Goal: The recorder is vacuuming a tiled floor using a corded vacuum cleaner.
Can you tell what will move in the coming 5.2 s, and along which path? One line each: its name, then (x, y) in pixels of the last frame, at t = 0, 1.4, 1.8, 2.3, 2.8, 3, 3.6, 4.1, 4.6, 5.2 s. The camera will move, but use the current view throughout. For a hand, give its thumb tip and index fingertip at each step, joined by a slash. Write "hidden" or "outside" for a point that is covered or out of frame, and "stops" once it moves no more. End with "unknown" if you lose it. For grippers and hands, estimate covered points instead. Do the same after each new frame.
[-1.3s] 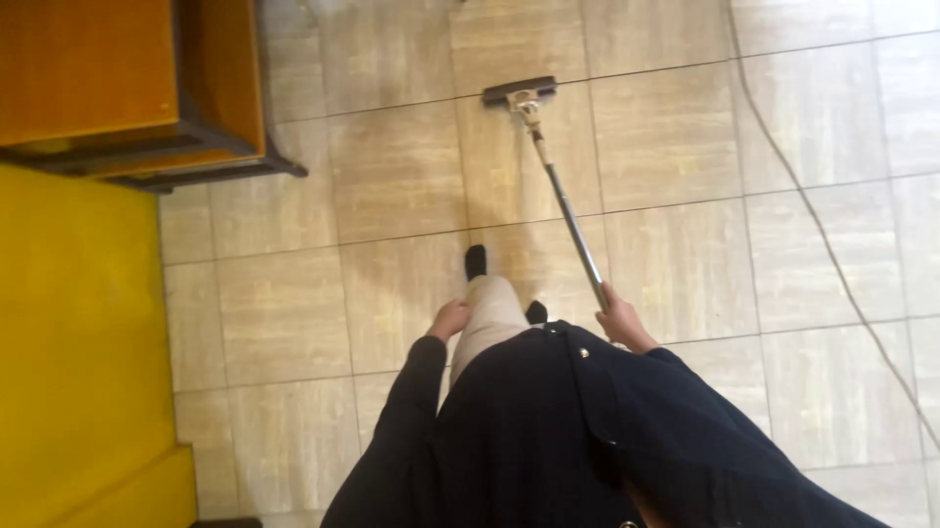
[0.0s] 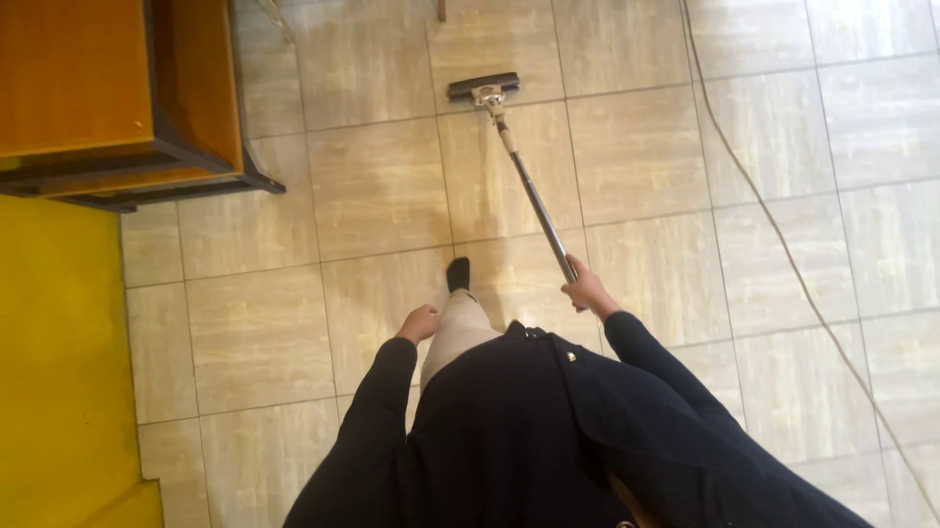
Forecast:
stick vacuum with metal pole and dark floor head: (524, 175) (557, 112) (513, 174) (497, 205) (530, 142) (531, 156) (500, 243) (521, 173) (533, 161) (498, 220)
left hand: (437, 313)/(435, 307) (441, 310)/(436, 306) (458, 308)/(456, 303) (446, 325)/(446, 316) (427, 346)/(422, 339) (421, 347)/(415, 339) (441, 345)/(440, 340) (448, 341)/(445, 333) (422, 329)/(417, 321) (440, 356)/(439, 350)
right hand: (566, 287)/(569, 252) (580, 216)/(587, 187) (545, 298)/(553, 263) (525, 328)/(532, 294) (548, 228)/(557, 197) (547, 252)/(557, 220) (550, 379)/(553, 341) (550, 276)/(557, 243) (558, 266)/(566, 232) (538, 340)/(538, 299)

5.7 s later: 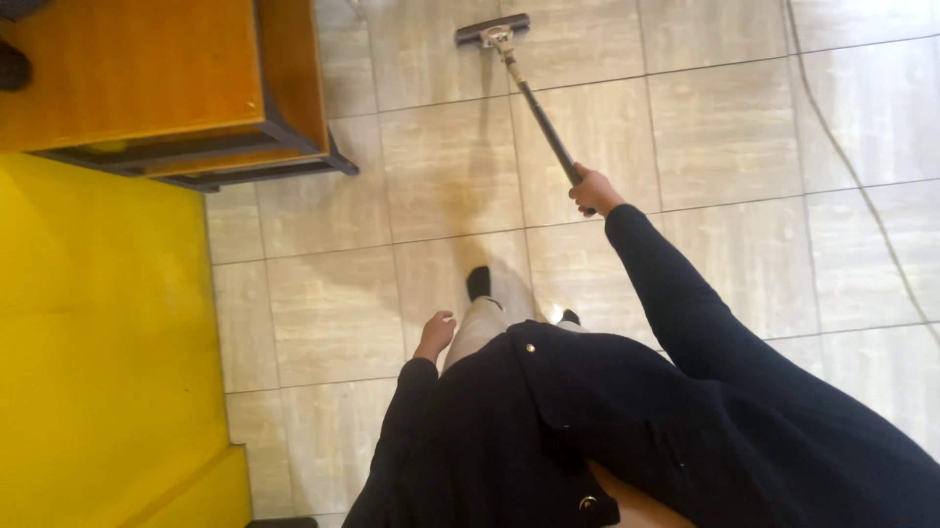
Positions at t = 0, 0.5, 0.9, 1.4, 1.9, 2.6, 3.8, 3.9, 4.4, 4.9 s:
stick vacuum with metal pole and dark floor head: (532, 101) (546, 142) (503, 197) (511, 138) (540, 79) (489, 178) (406, 91) (405, 107) (384, 131) (380, 55)
left hand: (454, 320)/(450, 314) (443, 310)/(439, 303) (444, 311)/(444, 304) (438, 309)/(437, 303) (445, 260)/(447, 254) (531, 281)/(539, 294) (431, 174)/(422, 161) (429, 205)/(416, 187) (411, 244)/(394, 225) (407, 141)/(404, 132)
right hand: (571, 194)/(575, 162) (563, 257)/(570, 221) (540, 328)/(542, 287) (550, 245)/(552, 207) (561, 181)/(572, 156) (537, 298)/(542, 274) (539, 316)/(548, 304) (540, 311)/(548, 300) (556, 316)/(562, 306) (542, 310)/(551, 303)

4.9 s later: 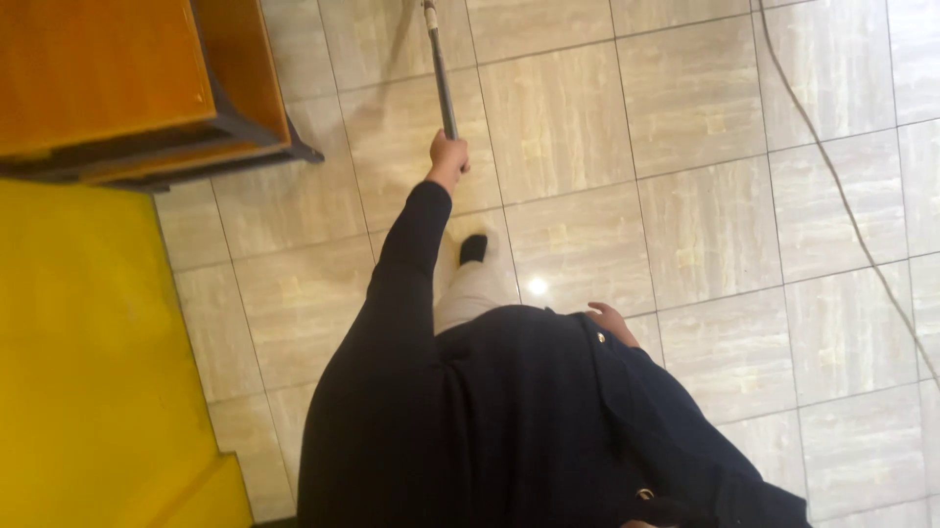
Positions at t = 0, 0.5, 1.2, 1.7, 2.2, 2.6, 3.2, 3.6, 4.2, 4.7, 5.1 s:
stick vacuum with metal pole and dark floor head: (438, 50) (436, 49) (436, 165) (425, 68) (424, 57) (418, 171) (410, 128) (399, 46) (407, 156) (397, 158) (405, 92)
left hand: (461, 142)/(457, 132) (453, 146)/(440, 131) (445, 288)/(429, 269) (436, 157)/(435, 150) (430, 149)/(416, 140) (417, 292)/(398, 277) (421, 232)/(403, 221) (402, 120)/(402, 122) (416, 271)/(414, 285) (410, 275)/(410, 287) (415, 175)/(416, 184)
right hand: (586, 311)/(591, 304) (583, 313)/(586, 302) (587, 310)/(586, 299) (574, 295)/(574, 286) (583, 306)/(586, 297) (572, 298)/(572, 288) (572, 300)/(570, 290) (562, 290)/(560, 281) (570, 284)/(568, 274) (578, 295)/(578, 286) (569, 290)/(568, 281)

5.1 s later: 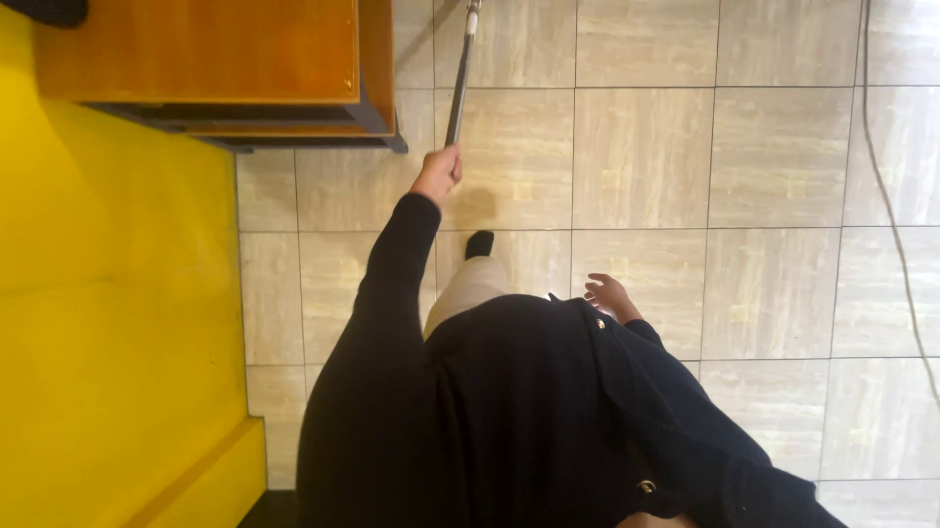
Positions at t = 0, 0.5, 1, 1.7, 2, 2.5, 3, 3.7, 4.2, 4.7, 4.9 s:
stick vacuum with metal pole and dark floor head: (466, 56) (471, 42) (462, 114) (487, 2) (472, 6) (449, 122) (459, 76) (478, 26) (444, 126) (459, 59) (472, 3)
left hand: (458, 141)/(457, 150) (472, 136)/(474, 149) (466, 227)/(466, 239) (505, 85)/(505, 94) (486, 93)/(488, 100) (442, 256)/(436, 251) (458, 192)/(457, 201) (477, 131)/(466, 107) (437, 261)/(425, 239) (462, 171)/(448, 152) (470, 92)/(457, 74)
right hand: (587, 284)/(587, 276) (587, 292)/(592, 282) (592, 299)/(595, 292) (584, 271)/(587, 263) (586, 270)/(589, 260) (600, 293)/(601, 286) (594, 281)/(595, 273) (592, 277)/(594, 268) (604, 302)/(607, 289) (592, 284)/(598, 276) (597, 281)/(600, 273)

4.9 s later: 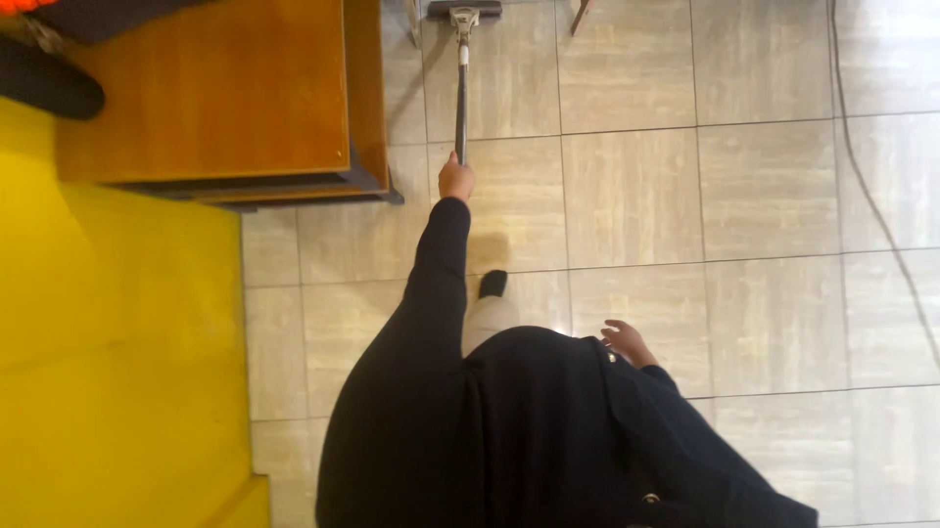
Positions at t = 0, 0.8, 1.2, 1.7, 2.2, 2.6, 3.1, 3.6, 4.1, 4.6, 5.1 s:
stick vacuum with metal pole and dark floor head: (463, 82) (504, 210) (529, 221) (554, 186) (565, 182) (557, 234) (570, 177) (622, 102) (567, 228) (578, 239) (626, 124)
left hand: (466, 158)/(452, 143) (532, 325)/(497, 290) (556, 336)/(521, 293) (580, 285)/(545, 244) (457, 313)/(458, 296) (476, 335)/(475, 325) (476, 326)/(475, 316) (462, 331)/(457, 321) (471, 344)/(466, 332) (472, 357)/(469, 347) (473, 353)/(469, 341)
right hand: (601, 326)/(603, 318) (553, 326)/(548, 315) (550, 327)/(539, 337) (570, 275)/(561, 280) (593, 287)/(594, 295) (597, 367)/(607, 341) (597, 284)/(604, 263) (636, 175)/(641, 160) (601, 355)/(608, 327) (607, 360)/(613, 333) (646, 206)/(649, 183)

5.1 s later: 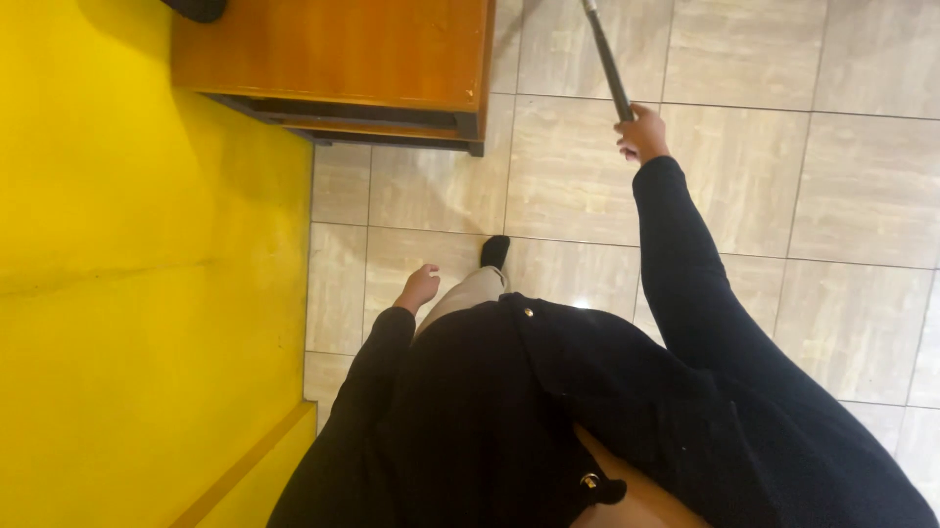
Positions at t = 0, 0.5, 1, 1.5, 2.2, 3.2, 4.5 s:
stick vacuum with metal pole and dark floor head: (599, 34) (558, 114) (512, 192) (513, 104) (499, 129) (445, 44) (410, 78)
left hand: (437, 274)/(436, 265) (441, 281)/(439, 270) (427, 311)/(423, 303) (416, 296)/(417, 288) (495, 246)/(498, 244) (455, 116)/(457, 123) (402, 190)/(386, 163)
right hand: (617, 127)/(625, 103) (569, 236)/(583, 215) (526, 325)/(543, 299) (516, 198)/(535, 181) (504, 252)/(519, 238) (576, 330)/(576, 321) (564, 316)/(568, 313)

